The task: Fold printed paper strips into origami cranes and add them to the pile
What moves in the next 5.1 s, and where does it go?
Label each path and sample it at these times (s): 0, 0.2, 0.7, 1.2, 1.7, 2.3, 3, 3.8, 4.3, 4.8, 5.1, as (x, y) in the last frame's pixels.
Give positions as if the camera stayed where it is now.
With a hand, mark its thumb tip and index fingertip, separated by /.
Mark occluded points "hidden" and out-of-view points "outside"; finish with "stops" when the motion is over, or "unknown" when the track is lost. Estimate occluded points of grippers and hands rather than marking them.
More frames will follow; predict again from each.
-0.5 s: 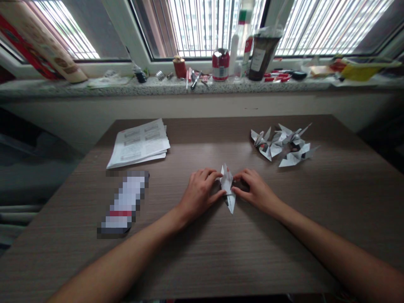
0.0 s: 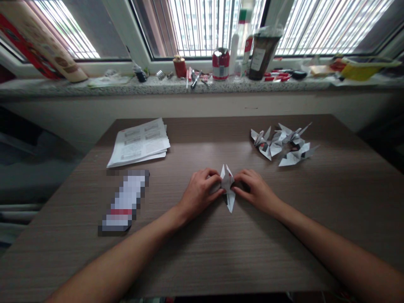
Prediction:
left hand: (222, 191)/(222, 184) (222, 191)/(223, 186) (224, 195)/(225, 190) (222, 194)/(226, 189) (220, 190)/(223, 190) (219, 197)/(224, 192) (223, 198)/(219, 184) (221, 195)/(220, 185) (223, 196)/(226, 192) (223, 189)/(222, 190) (224, 189)/(222, 189)
right hand: (234, 188)/(232, 185) (234, 189)/(231, 186) (235, 194)/(227, 191) (237, 196)/(226, 192) (237, 195)/(228, 188) (238, 198)/(229, 193) (238, 197)/(231, 192) (234, 193)/(227, 184) (235, 191)/(236, 186) (236, 191)/(235, 189) (237, 190)/(235, 190)

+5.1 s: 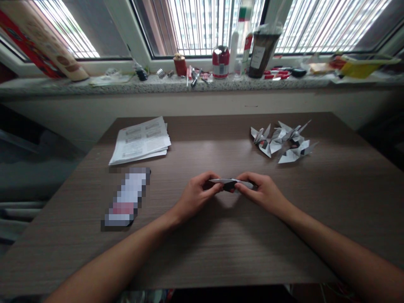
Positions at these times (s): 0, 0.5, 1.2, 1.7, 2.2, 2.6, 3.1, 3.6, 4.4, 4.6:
partly folded printed paper crane: (230, 183) (229, 184) (233, 187) (231, 187) (231, 192) (231, 193) (230, 190) (234, 183) (227, 186) (228, 188)
left hand: (224, 185)/(222, 186) (224, 186)/(221, 186) (231, 190)/(228, 188) (228, 186)/(228, 186) (229, 189)/(228, 190) (231, 192)/(229, 192) (230, 190)/(225, 190) (226, 185)/(227, 179) (223, 183)/(222, 175) (224, 186)/(222, 175)
right hand: (237, 186)/(235, 186) (237, 186)/(235, 188) (235, 183)/(235, 190) (233, 185)/(239, 193) (231, 188)/(241, 195) (232, 190)/(240, 196) (233, 187)/(237, 195) (234, 182)/(232, 181) (232, 185)/(232, 175) (231, 188)/(231, 176)

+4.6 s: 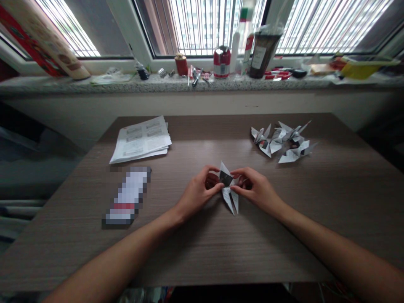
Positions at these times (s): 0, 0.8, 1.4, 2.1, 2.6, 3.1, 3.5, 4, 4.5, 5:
left hand: (224, 185)/(222, 175) (222, 192)/(225, 188) (221, 189)/(223, 188) (221, 188)/(223, 188) (222, 187)/(220, 185) (222, 184)/(222, 182) (222, 184)/(223, 182) (220, 184)/(220, 181) (223, 189)/(221, 182) (225, 186)/(227, 178)
right hand: (231, 187)/(231, 176) (233, 189)/(232, 191) (233, 186)/(232, 188) (232, 186)/(234, 190) (232, 185)/(234, 187) (232, 185)/(230, 183) (231, 184)/(226, 183) (232, 186)/(230, 187) (233, 185)/(232, 170) (235, 181)/(235, 181)

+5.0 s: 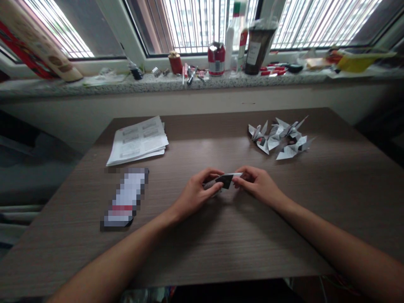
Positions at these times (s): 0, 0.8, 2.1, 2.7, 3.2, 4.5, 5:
partly folded printed paper crane: (224, 182) (222, 188) (223, 194) (221, 187) (225, 188) stops
left hand: (223, 184)/(224, 176) (225, 186)/(225, 186) (228, 190)/(223, 193) (225, 182)/(217, 187) (227, 183)/(219, 189) (228, 186)/(228, 185) (227, 185)/(228, 184)
right hand: (233, 179)/(233, 179) (235, 178)/(234, 184) (234, 176)/(236, 186) (228, 188)/(232, 192) (229, 188)/(235, 194) (232, 187)/(236, 193) (233, 180)/(241, 191)

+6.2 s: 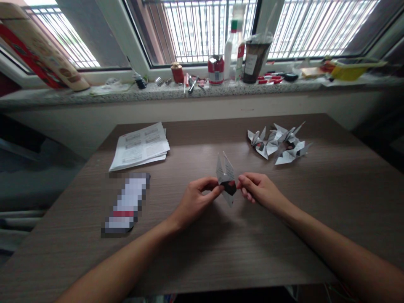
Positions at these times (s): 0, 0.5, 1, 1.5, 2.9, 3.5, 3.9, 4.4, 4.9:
partly folded printed paper crane: (226, 179) (231, 188) (230, 193) (229, 195) (228, 193) (226, 198) (229, 202) (231, 204) (235, 204)
left hand: (225, 187)/(227, 187) (229, 193)/(227, 198) (224, 184)/(224, 184) (223, 184)/(220, 186) (228, 190)/(232, 194) (219, 182)/(218, 182) (218, 179)/(218, 178) (218, 183)/(217, 177) (218, 186)/(219, 181)
right hand: (238, 177)/(238, 189) (230, 188)/(240, 194) (230, 191)/(233, 194) (230, 187)/(232, 193) (229, 186)/(231, 187) (223, 188)/(224, 189) (222, 191)/(223, 193) stops

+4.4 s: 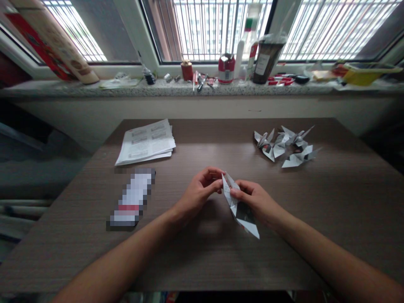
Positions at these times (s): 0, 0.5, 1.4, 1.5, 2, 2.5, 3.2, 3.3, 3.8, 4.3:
left hand: (226, 183)/(224, 177) (225, 186)/(226, 181) (225, 187)/(227, 189) (226, 188)/(228, 189) (229, 188)/(229, 187) (231, 189)/(229, 188) (234, 190)/(231, 191) (234, 190)/(232, 192) (235, 191)/(231, 192) (236, 193)/(234, 197)
right hand: (230, 192)/(229, 195) (229, 190)/(228, 192) (229, 188)/(227, 188) (229, 188)/(228, 188) (230, 188)/(229, 186) (230, 189)/(229, 187) (233, 185)/(233, 188) (234, 185)/(234, 187) (234, 185)/(235, 187) (238, 179)/(238, 182)

